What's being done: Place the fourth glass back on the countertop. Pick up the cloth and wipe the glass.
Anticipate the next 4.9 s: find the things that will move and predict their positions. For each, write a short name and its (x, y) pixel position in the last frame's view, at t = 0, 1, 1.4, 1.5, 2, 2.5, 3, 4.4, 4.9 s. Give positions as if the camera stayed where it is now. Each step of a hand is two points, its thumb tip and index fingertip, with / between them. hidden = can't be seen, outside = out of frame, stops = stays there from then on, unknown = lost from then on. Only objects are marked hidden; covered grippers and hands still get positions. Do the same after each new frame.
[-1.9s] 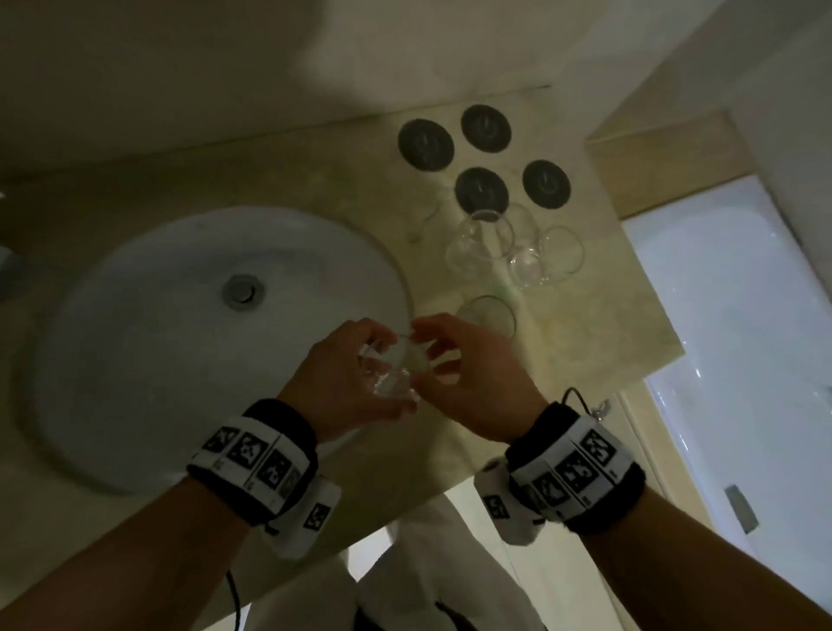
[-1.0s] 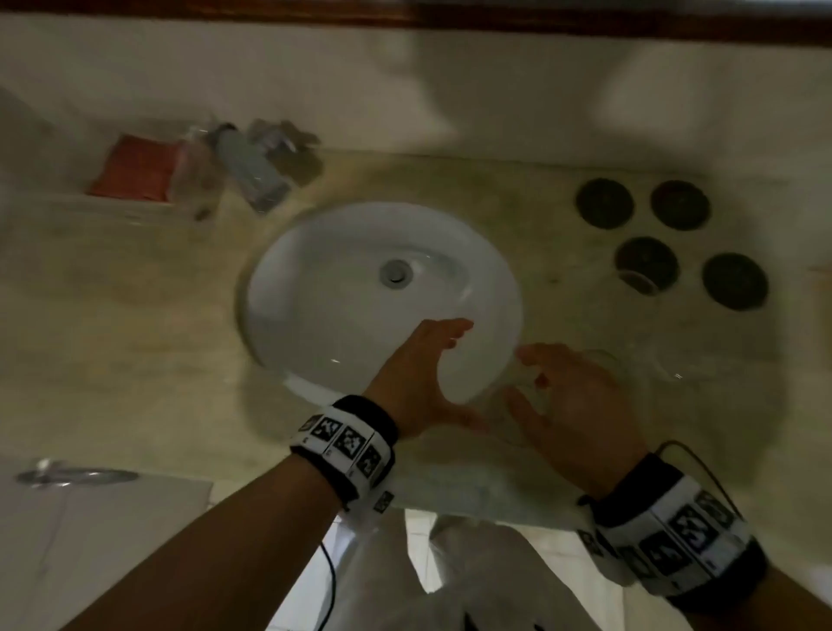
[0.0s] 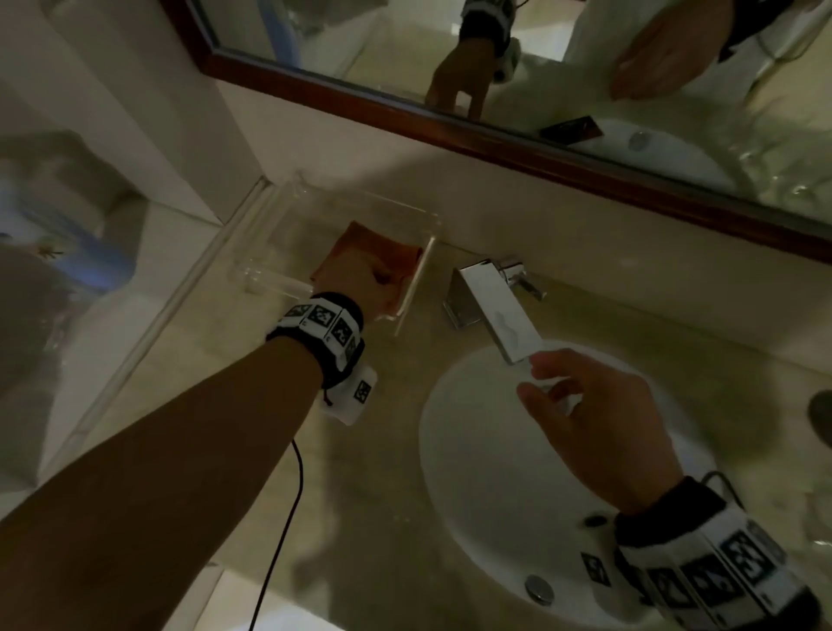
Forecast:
orange cloth: (377, 260) (484, 288) (763, 485) (799, 532) (821, 605) (774, 616) (741, 615) outside outside
left hand: (403, 277)/(391, 276) (482, 277)/(483, 286) (754, 472)/(749, 482) (792, 503)/(797, 519) outside (795, 612)/(785, 592) (730, 599)/(770, 599) outside outside
right hand: (521, 383)/(529, 365) (555, 352)/(552, 325) (801, 511)/(787, 469) outside/(821, 506) outside outside/(724, 612) outside/(733, 609) outside outside

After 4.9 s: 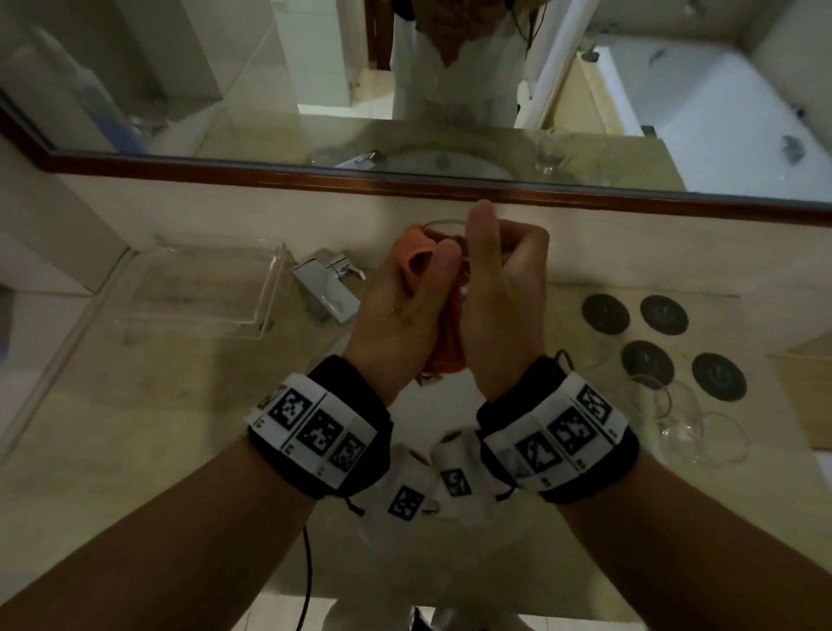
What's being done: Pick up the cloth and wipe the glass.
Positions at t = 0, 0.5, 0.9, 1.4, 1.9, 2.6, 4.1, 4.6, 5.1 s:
clear drinking glass: (452, 267) (459, 273) (451, 256) (457, 277) (474, 279) (487, 270) (496, 273) (507, 258) (498, 278)
orange cloth: (434, 299) (422, 284) (409, 276) (409, 294) (417, 301) (433, 299) (428, 299) (438, 286) (432, 289)
left hand: (456, 242)/(460, 258) (450, 207)/(458, 243) (430, 208)/(449, 225) (447, 217)/(448, 239) (466, 225)/(460, 235) (495, 250)/(467, 228) (495, 245)/(474, 225) (495, 242)/(468, 215) (514, 252)/(477, 224)
right hand: (484, 196)/(481, 224) (456, 214)/(455, 224) (453, 266)/(469, 229) (459, 306)/(475, 241) (440, 305)/(469, 240) (462, 305)/(488, 226) (456, 310)/(463, 228) (460, 294)/(499, 236) (473, 312)/(486, 226)

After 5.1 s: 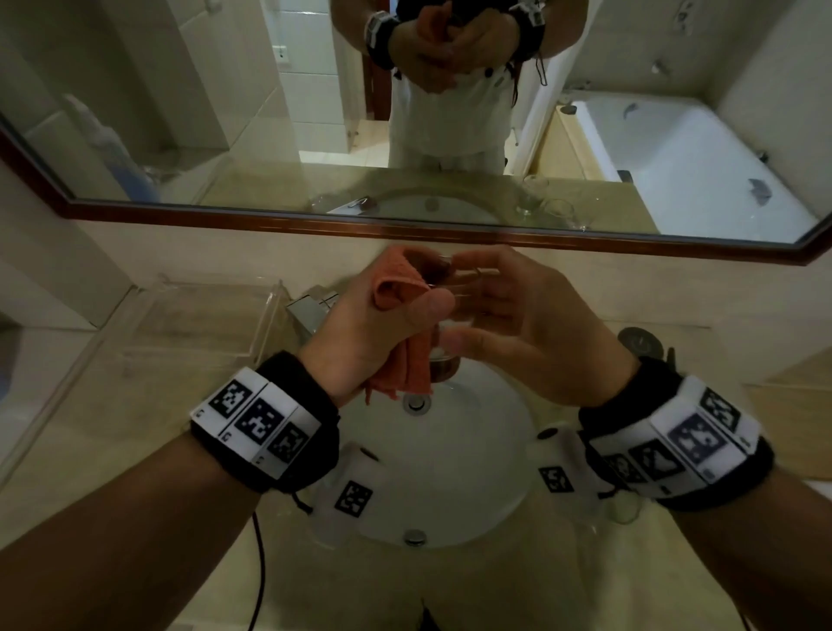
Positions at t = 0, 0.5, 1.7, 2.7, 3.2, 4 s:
clear drinking glass: (447, 312) (460, 318) (416, 319) (440, 322) (427, 332) (412, 328)
orange cloth: (402, 321) (406, 330) (375, 343) (394, 336) (375, 344) (371, 343)
left hand: (461, 292)/(444, 266) (439, 264)/(448, 262) (341, 268)/(442, 295) (397, 267)/(430, 295) (413, 334)/(409, 332) (405, 319)/(411, 313)
right hand: (436, 341)/(450, 268) (410, 334)/(448, 272) (380, 362)/(414, 262) (398, 369)/(424, 280) (414, 332)/(439, 279) (423, 299)/(429, 322)

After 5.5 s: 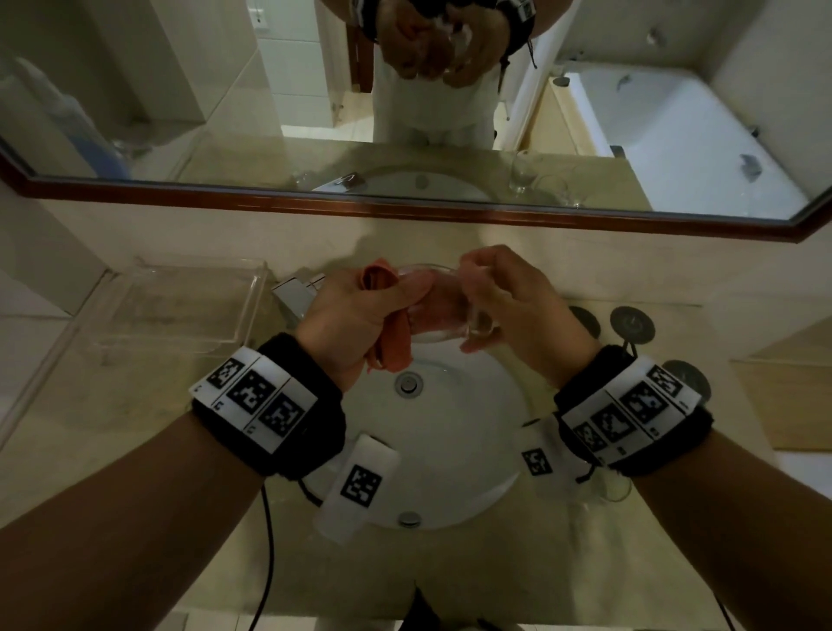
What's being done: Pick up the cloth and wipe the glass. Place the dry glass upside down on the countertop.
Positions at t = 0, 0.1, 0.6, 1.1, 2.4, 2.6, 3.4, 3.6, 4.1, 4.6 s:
clear drinking glass: (442, 303) (447, 307) (457, 314) (461, 308) (535, 313) (602, 298) (588, 311) stops
orange cloth: (391, 316) (396, 319) (403, 327) (405, 320) (455, 323) (481, 321) (496, 349) (498, 350) (511, 351) (478, 364)
clear drinking glass: hidden hidden hidden hidden hidden (608, 408) (608, 408) (608, 408) (605, 405) (574, 361)
left hand: (432, 277)/(434, 290) (435, 281)/(442, 290) (434, 284)/(449, 294) (434, 270)/(448, 282) (453, 278)/(463, 298) (482, 293)/(486, 302) (492, 334)/(484, 325) (493, 334)/(484, 326) (496, 342)/(510, 326) (464, 353)/(478, 341)
right hand: (456, 270)/(456, 272) (469, 263)/(459, 299) (469, 282)/(471, 289) (465, 297)/(477, 269) (530, 341)/(553, 296) (589, 306)/(617, 284) (586, 322)/(586, 296) (584, 322)/(590, 285) (580, 420)/(587, 378) (560, 379)/(567, 337)

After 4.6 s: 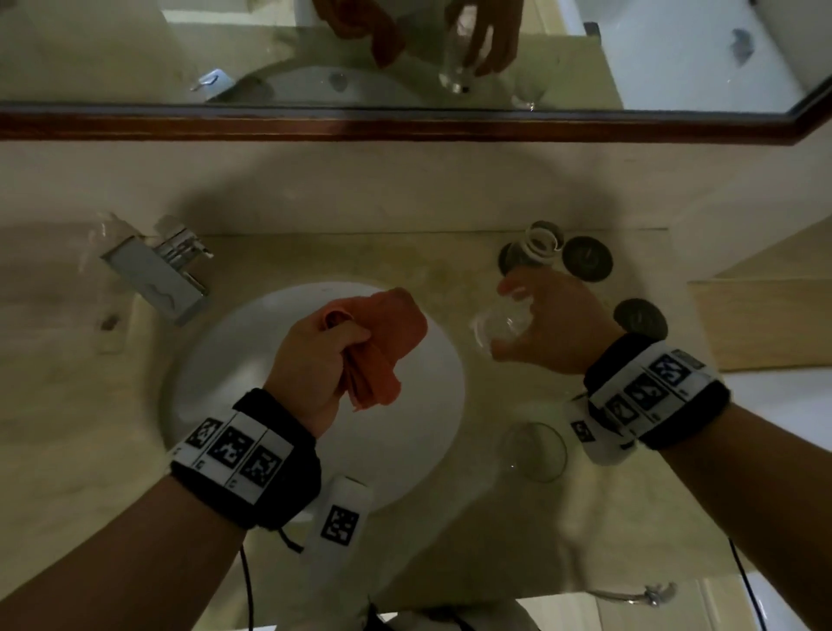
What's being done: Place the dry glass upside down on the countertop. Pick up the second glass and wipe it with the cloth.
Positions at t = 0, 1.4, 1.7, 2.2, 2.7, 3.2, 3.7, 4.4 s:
orange cloth: (378, 342) (343, 317) (342, 323) (333, 303) (319, 282) (303, 261) (305, 243) (293, 252)
clear drinking glass: (504, 325) (372, 255) (376, 280) (382, 269) (371, 256) (346, 238) (340, 220) (332, 229)
left hand: (358, 331)/(378, 312) (276, 254)/(373, 261) (277, 264)/(362, 268) (302, 256)/(363, 251) (305, 265)/(329, 227) (287, 235)/(298, 185) (284, 223)/(295, 181) (249, 210)/(293, 185)
right hand: (482, 353)/(497, 294) (329, 297)/(378, 184) (335, 328)/(387, 205) (330, 317)/(384, 226) (331, 290)/(377, 194) (341, 259)/(367, 188) (320, 254)/(360, 197) (343, 238)/(362, 189)

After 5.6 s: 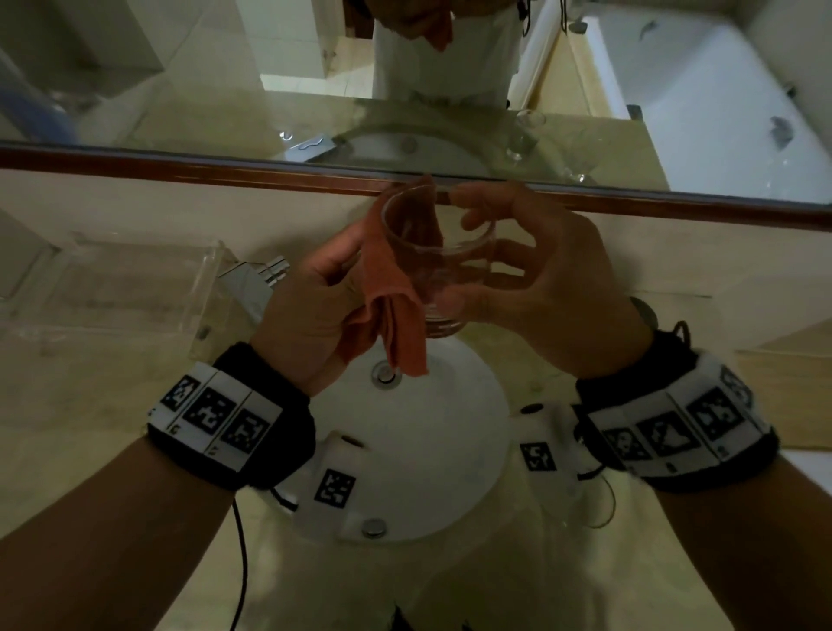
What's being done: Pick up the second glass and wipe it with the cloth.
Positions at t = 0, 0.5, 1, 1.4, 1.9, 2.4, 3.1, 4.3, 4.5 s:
orange cloth: (393, 280) (407, 260) (408, 291) (364, 333) (302, 415) (440, 404) (436, 454) (297, 394) (299, 394)
clear drinking glass: (439, 256) (461, 224) (470, 247) (432, 279) (393, 346) (529, 354) (545, 412) (354, 338) (361, 335)
left hand: (396, 242)/(406, 215) (416, 223)/(417, 175) (404, 264)/(405, 180) (335, 312)/(354, 200) (268, 383)/(318, 245) (414, 371)/(438, 265) (392, 382)/(442, 367) (271, 326)/(331, 315) (279, 336)/(331, 330)
right hand: (439, 297)/(457, 196) (450, 269)/(498, 180) (486, 320)/(528, 186) (479, 326)/(523, 186) (413, 392)/(465, 238) (519, 458)/(576, 245) (435, 507)/(491, 310) (343, 380)/(368, 307) (360, 396)/(386, 297)

